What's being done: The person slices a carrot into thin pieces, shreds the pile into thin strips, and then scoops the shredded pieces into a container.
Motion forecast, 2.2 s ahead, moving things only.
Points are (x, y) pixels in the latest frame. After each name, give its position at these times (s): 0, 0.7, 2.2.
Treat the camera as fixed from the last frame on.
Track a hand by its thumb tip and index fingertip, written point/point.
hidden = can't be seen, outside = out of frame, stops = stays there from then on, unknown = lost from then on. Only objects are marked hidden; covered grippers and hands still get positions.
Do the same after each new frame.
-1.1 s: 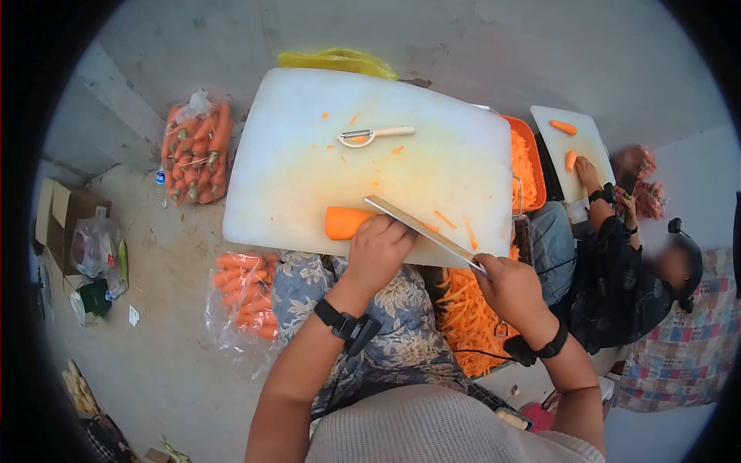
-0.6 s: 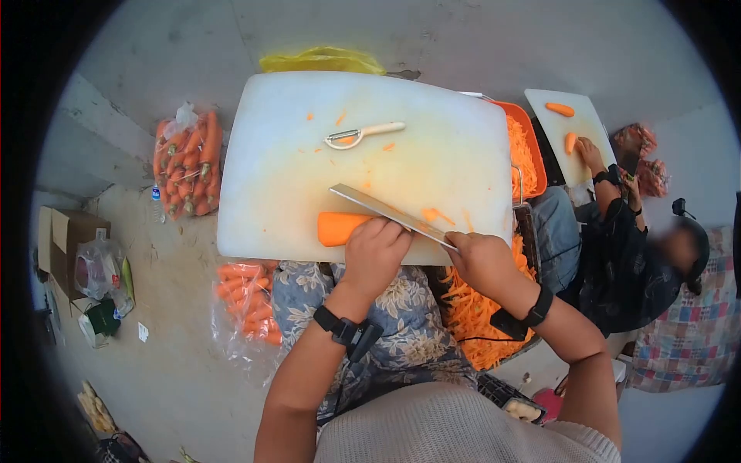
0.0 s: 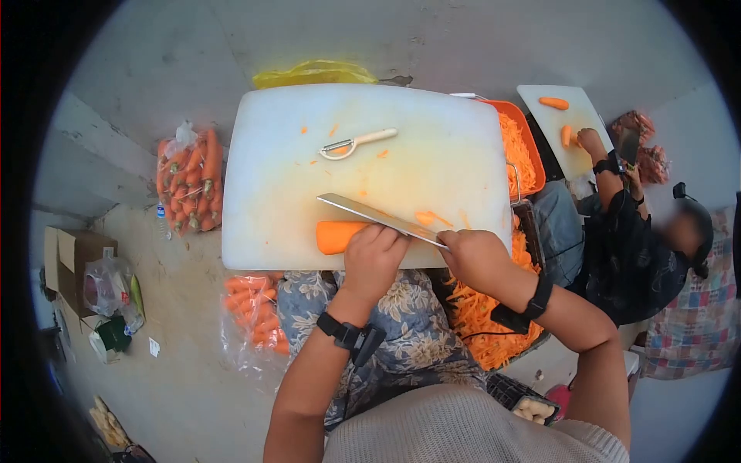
steel cleaver knife: (387, 220) (395, 226) (415, 240)
right hand: (443, 250)/(450, 248) (455, 256)/(462, 256) (473, 276)/(479, 271)

